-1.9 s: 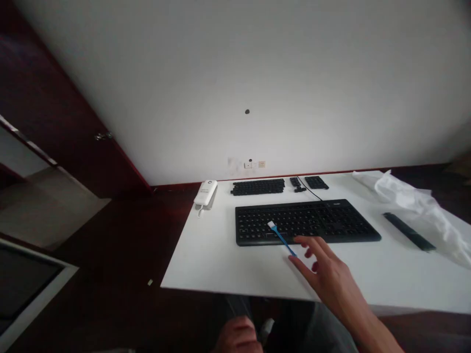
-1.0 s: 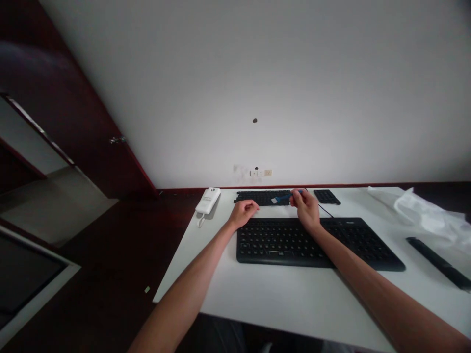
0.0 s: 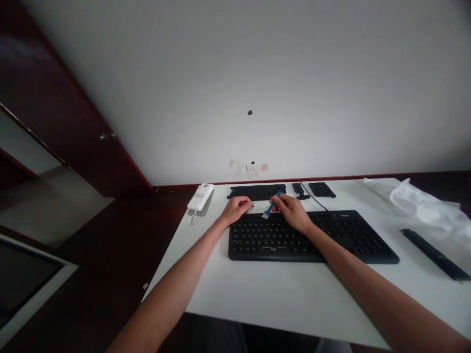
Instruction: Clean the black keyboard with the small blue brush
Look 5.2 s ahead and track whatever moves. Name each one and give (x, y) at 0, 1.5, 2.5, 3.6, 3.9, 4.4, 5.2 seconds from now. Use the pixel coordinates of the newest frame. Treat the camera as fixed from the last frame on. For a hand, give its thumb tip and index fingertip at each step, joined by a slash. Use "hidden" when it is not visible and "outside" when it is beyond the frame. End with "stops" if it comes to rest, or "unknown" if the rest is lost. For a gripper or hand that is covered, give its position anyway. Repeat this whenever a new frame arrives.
right hand: (273, 197)/(272, 204) (270, 202)/(271, 209) (267, 205)/(268, 212) (270, 208)/(268, 215) (268, 209)/(268, 216) (269, 208)/(268, 215) (272, 204)/(270, 211)

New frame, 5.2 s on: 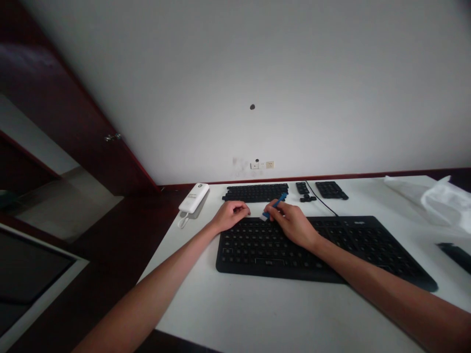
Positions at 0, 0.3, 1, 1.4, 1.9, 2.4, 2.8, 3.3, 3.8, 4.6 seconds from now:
left hand: (249, 209)/(250, 216) (243, 203)/(245, 209) (230, 197)/(235, 198) (233, 202)/(240, 198) (234, 203)/(240, 201) (233, 201)/(241, 196) (247, 214)/(252, 219) stops

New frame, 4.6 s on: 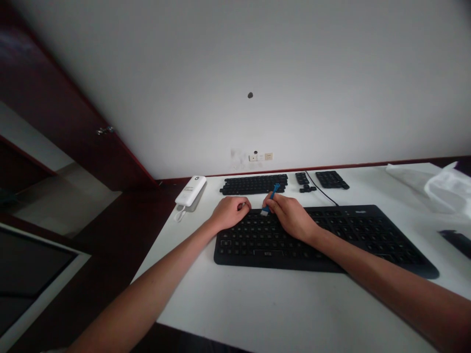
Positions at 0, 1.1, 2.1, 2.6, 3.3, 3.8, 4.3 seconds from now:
small blue brush: (270, 200) (265, 205) (264, 207) (264, 205) (267, 206) (263, 211) (265, 210)
right hand: (267, 199)/(265, 210) (263, 206)/(262, 215) (260, 209)/(259, 217) (260, 210)/(260, 217) (262, 208)/(261, 216) (259, 213)/(260, 221) (261, 212)/(260, 220)

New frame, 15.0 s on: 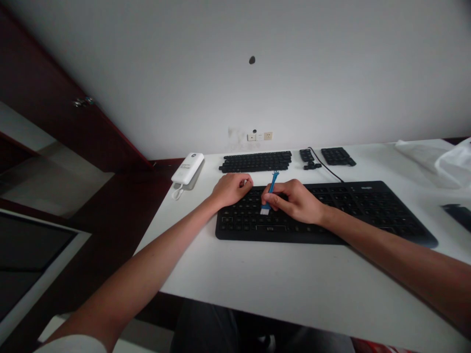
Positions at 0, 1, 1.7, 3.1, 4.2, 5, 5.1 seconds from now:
small blue brush: (270, 192) (264, 203) (265, 201) (277, 197) (296, 213) (311, 245) (308, 239)
right hand: (264, 196)/(265, 205) (260, 210)/(262, 217) (260, 207)/(262, 215) (266, 191)/(275, 212) (292, 210)/(283, 205) (304, 237)/(297, 244) (304, 235)/(296, 235)

